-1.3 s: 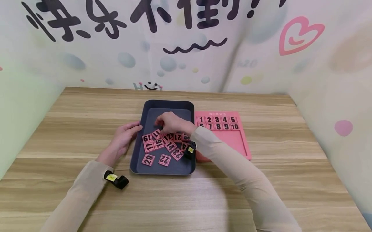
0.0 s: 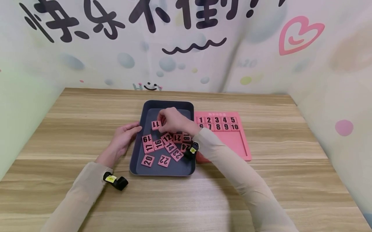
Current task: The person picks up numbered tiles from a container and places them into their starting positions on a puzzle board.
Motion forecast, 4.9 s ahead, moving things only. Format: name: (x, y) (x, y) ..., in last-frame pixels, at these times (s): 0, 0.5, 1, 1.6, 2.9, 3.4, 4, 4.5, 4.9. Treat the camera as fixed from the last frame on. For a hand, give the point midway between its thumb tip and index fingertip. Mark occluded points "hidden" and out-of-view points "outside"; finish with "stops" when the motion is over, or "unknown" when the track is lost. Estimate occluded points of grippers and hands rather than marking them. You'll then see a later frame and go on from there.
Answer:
pink number 11 tile: (156, 125) (180, 121) (204, 128) (206, 137) (202, 135) (202, 135) hidden hidden hidden
right hand: (158, 126) (182, 124) (205, 130) (208, 140) (205, 141) (205, 139) (175, 131) (166, 136) (166, 137)

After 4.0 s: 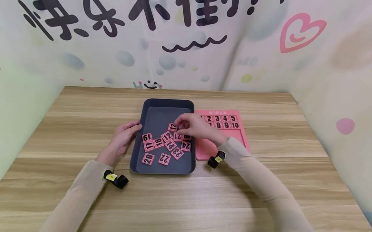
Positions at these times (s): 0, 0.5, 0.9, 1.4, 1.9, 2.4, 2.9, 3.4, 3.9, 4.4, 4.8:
pink number 12 tile: (167, 137) (167, 136) (167, 136) (167, 135) (171, 132) (178, 127) (192, 125) (207, 132) (214, 137) (212, 135) (212, 133)
right hand: (175, 129) (166, 134) (166, 135) (165, 135) (170, 132) (178, 127) (191, 126) (207, 132) (214, 137) stops

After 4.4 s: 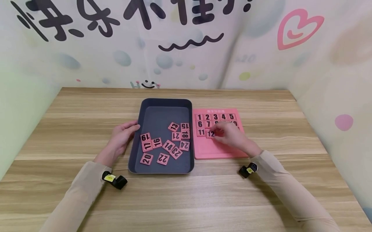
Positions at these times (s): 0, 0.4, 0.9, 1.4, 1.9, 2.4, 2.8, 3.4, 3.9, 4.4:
pink number 13 tile: (174, 127) (174, 127) (174, 127) (174, 127) (174, 127) (173, 127) (172, 127) (172, 122) (187, 122) (208, 128)
right hand: (211, 135) (213, 137) (212, 136) (190, 123) (171, 122) (171, 125) (170, 127) (171, 123) (187, 123) (208, 128)

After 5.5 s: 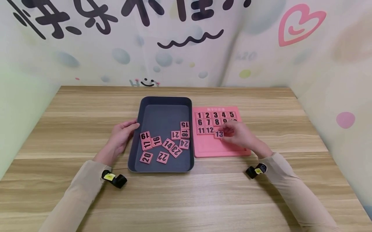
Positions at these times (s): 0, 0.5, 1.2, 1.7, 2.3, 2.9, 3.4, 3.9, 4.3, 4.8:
right hand: (220, 135) (221, 132) (220, 130) (199, 123) (174, 126) (171, 128) (166, 135) (165, 142) stops

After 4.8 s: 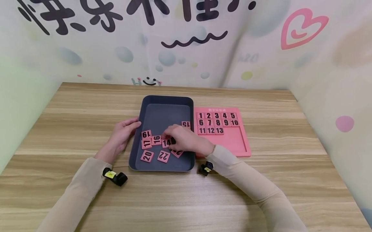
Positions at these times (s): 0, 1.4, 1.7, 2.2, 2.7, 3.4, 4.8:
pink number 14 tile: (166, 143) (222, 132) (229, 133) (229, 132) (228, 130) hidden (228, 130)
right hand: (164, 143) (221, 133) (228, 134) (228, 134) (229, 132) (199, 123) (178, 119)

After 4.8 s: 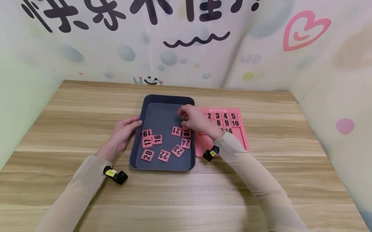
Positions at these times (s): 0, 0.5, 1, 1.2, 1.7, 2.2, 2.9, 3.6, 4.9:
pink number 15 tile: (186, 125) (186, 125) (183, 123) (182, 122) (181, 124) (181, 123) (188, 119) (216, 124) (232, 142)
right hand: (179, 119) (179, 121) (176, 121) (174, 121) (176, 123) (176, 124) (183, 121) (214, 125) (228, 143)

